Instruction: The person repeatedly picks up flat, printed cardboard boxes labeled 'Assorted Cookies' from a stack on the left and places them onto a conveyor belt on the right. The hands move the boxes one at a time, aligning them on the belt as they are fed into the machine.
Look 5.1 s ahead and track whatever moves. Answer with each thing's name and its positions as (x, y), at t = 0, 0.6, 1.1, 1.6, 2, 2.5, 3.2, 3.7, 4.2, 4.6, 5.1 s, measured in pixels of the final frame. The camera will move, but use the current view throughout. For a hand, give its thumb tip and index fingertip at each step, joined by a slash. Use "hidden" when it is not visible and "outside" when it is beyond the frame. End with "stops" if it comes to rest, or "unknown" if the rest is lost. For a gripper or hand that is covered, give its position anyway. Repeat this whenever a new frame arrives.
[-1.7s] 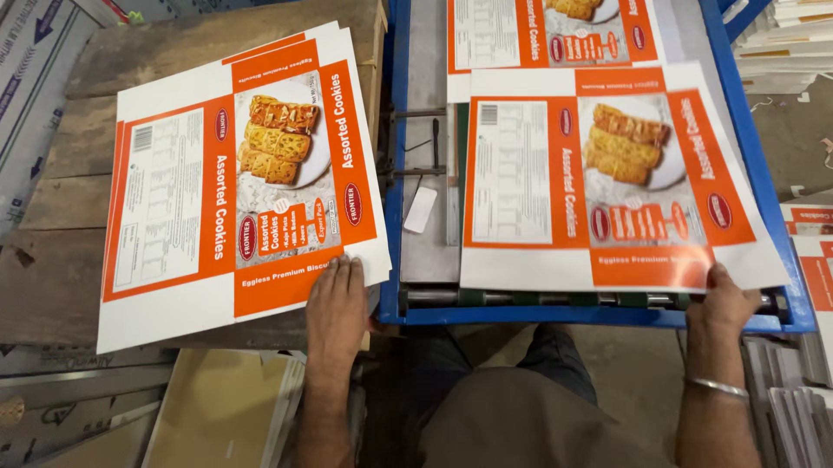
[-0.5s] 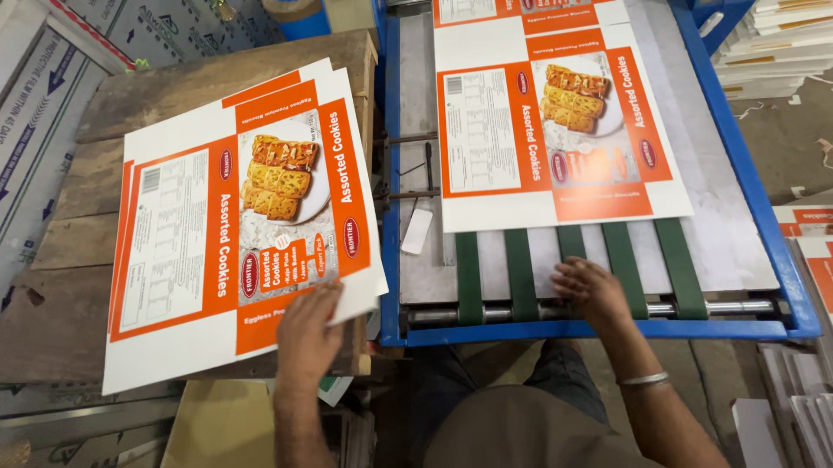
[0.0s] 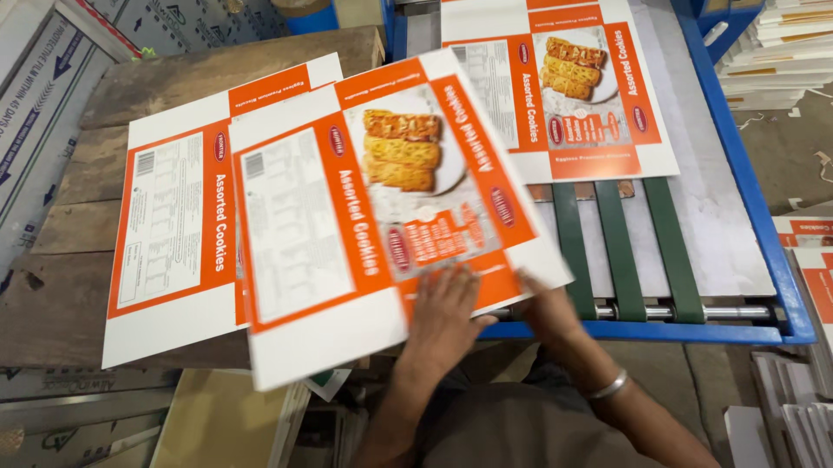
flat orange cookie box: (377, 208) (588, 200) (582, 186) (553, 146) (531, 124) (531, 124) (531, 124) (531, 124) (531, 124) (531, 124) hidden
flat orange cookie box: (215, 208) (215, 208) (215, 208) (215, 208) (222, 208) (371, 232) (576, 223) (582, 180) (568, 139) stops
flat orange cookie box: hidden hidden hidden hidden hidden (237, 203) (237, 203) (237, 203) (237, 203) (263, 211) (486, 219)
left hand: (493, 320)/(476, 274) (364, 287)/(351, 263) (357, 288)/(352, 267) (358, 295)/(350, 268) (339, 273)/(334, 248) (464, 323)/(443, 284) (356, 286)/(351, 268) (359, 287)/(352, 268) (359, 295)/(349, 267) (363, 278)/(362, 254) (424, 314)/(403, 279)
right hand: (525, 267)/(517, 262) (719, 295)/(738, 279) (709, 273)/(725, 259) (632, 249)/(624, 243) (569, 276)/(557, 267) (557, 265)/(553, 250) (716, 320)/(734, 301) (696, 252)/(712, 248) (627, 272)/(619, 266) (548, 290)/(532, 277) (636, 271)/(642, 254)

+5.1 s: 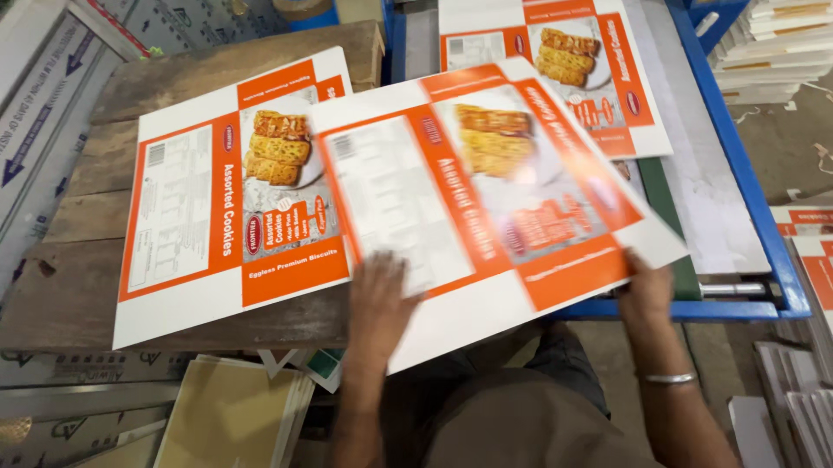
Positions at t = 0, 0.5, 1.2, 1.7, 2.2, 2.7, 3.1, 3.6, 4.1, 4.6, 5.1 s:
flat orange cookie box: (482, 202) (584, 220) (565, 131) outside outside outside outside outside outside outside hidden
flat orange cookie box: (237, 198) (237, 198) (237, 198) (237, 198) (313, 168) (510, 90) (558, 99) (555, 62) outside outside outside
flat orange cookie box: hidden hidden hidden hidden (250, 160) (250, 160) (250, 160) (250, 160) (250, 160) (250, 160) (339, 164)
left hand: (425, 293)/(404, 259) (360, 274)/(352, 253) (359, 262)/(348, 236) (356, 272)/(346, 242) (426, 201)/(417, 170) (393, 236)/(358, 197) (357, 235)/(352, 211) (362, 240)/(358, 214) (365, 251)/(356, 218) (353, 247)/(345, 216) (468, 210)/(458, 175)
right hand: (628, 249)/(633, 233) (712, 313)/(728, 298) (674, 226)/(684, 216) (619, 220)/(613, 225) (439, 190)/(427, 190) (640, 165)/(658, 157) (681, 218)/(700, 205) (675, 224)/(687, 217) (633, 172)/(633, 172) (585, 197)/(580, 199) (477, 211)/(468, 221)

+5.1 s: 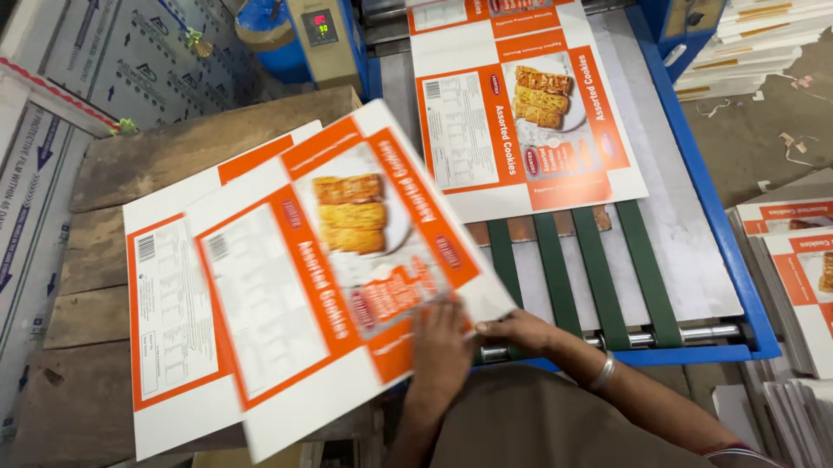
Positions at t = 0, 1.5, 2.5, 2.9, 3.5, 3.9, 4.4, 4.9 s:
flat orange cookie box: (336, 273) (535, 191) (509, 85) stops
flat orange cookie box: (182, 299) (182, 299) (296, 273) (438, 236) (561, 235) (541, 205) (531, 174) (514, 53)
left hand: (468, 333)/(456, 300) (370, 363)/(360, 344) (436, 338)/(429, 311) (460, 347)/(440, 315) (381, 368)/(374, 345) (377, 367)/(373, 341) (379, 372)/(368, 343) (372, 379)/(350, 350)
right hand: (475, 326)/(466, 325) (644, 244)/(658, 237) (474, 331)/(459, 310) (592, 273)/(591, 266) (684, 315)/(702, 304) (666, 271)/(682, 262) (619, 246)/(612, 245) (662, 211)/(650, 142)

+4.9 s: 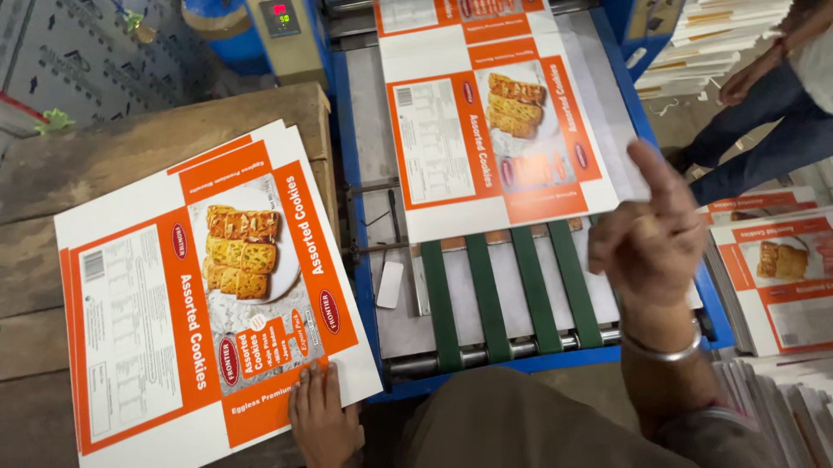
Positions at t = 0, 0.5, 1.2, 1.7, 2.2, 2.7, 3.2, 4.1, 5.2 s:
flat orange cookie box: (211, 302) (252, 297) (544, 201) (548, 197) (555, 175) (555, 175) (555, 175) (555, 175) hidden
flat orange cookie box: hidden (228, 295) (228, 295) (228, 295) (228, 295) (222, 310) (431, 274) (538, 203) (553, 223)
flat orange cookie box: hidden hidden hidden hidden hidden hidden (222, 329) (222, 329) (327, 341)
left hand: (352, 392)/(328, 364) (383, 347)/(373, 317) (378, 371)/(354, 348) (366, 375)/(357, 356) (367, 379)/(356, 356) (296, 396)/(290, 370) (465, 384)/(445, 354) (340, 375)/(332, 361) (464, 380)/(455, 355)
right hand: (647, 229)/(634, 157) (450, 347)/(427, 330) (645, 263)/(658, 256) (640, 247)/(659, 240) (590, 242)/(583, 239) (533, 318)/(519, 307) (561, 297)/(556, 281) (637, 258)/(648, 252) (494, 377)/(472, 356)

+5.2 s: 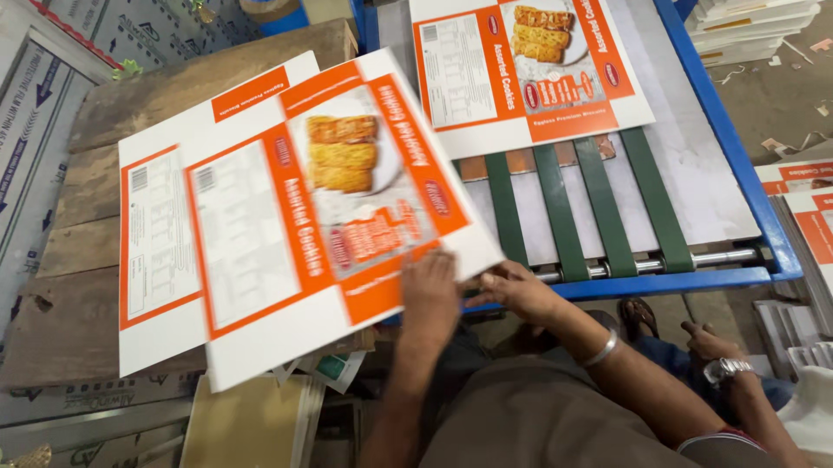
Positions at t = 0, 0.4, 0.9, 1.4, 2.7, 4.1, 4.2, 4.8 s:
flat orange cookie box: (325, 208) (476, 185) (564, 182) (547, 133) (520, 64) hidden hidden hidden
flat orange cookie box: (169, 227) (169, 227) (169, 227) (169, 227) (369, 194) (539, 123) (480, 68) (480, 68)
flat orange cookie box: hidden hidden hidden hidden (211, 184) (211, 184) (211, 184) (332, 183)
left hand: (462, 280)/(452, 254) (404, 284)/(385, 257) (351, 278)/(345, 258) (348, 279)/(344, 260) (488, 301)/(468, 264) (350, 277)/(342, 257) (349, 285)/(340, 259) (478, 297)/(466, 262)
right hand: (489, 273)/(471, 260) (639, 231)/(644, 219) (707, 257)/(717, 237) (666, 194)/(669, 186) (493, 269)/(488, 252) (622, 208)/(613, 202) (610, 219)/(599, 218) (492, 265)/(485, 251)

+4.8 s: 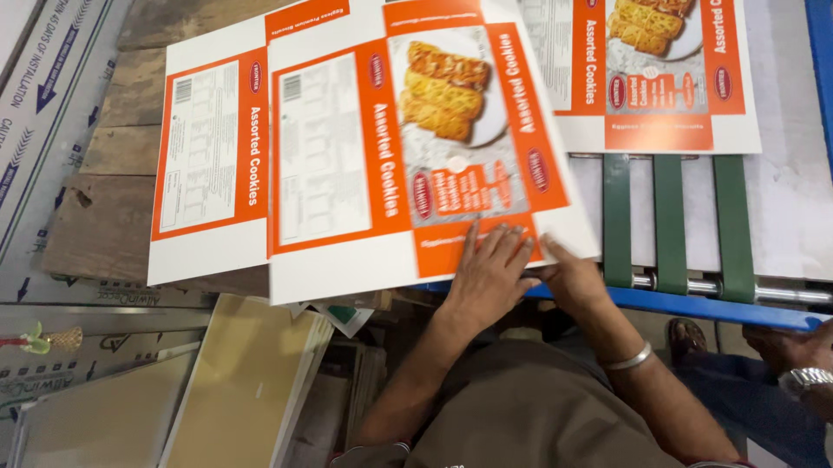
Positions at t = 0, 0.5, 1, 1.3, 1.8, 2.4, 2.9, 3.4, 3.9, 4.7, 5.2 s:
flat orange cookie box: (410, 137) (656, 137) (657, 97) outside outside outside outside outside outside hidden hidden
flat orange cookie box: (228, 143) (228, 143) (228, 143) (228, 143) (228, 143) (228, 143) (228, 143) (292, 137) (472, 135) (633, 42) (641, 13)
left hand: (523, 278)/(519, 240) (388, 227)/(387, 202) (386, 224)/(384, 200) (394, 222)/(385, 193) (410, 218)/(392, 188) (398, 221)/(380, 193) (404, 228)/(387, 202) (442, 237)/(428, 212) (535, 246)/(523, 215) (412, 235)/(394, 212) (416, 224)/(402, 197)
right hand: (542, 246)/(537, 228) (780, 252)/(805, 238) (760, 293)/(812, 277) (762, 221)/(783, 210) (733, 243)/(729, 245) outside outside (697, 110)/(696, 100) (613, 204)/(608, 202) (731, 137)/(745, 135) (706, 142)/(700, 144)

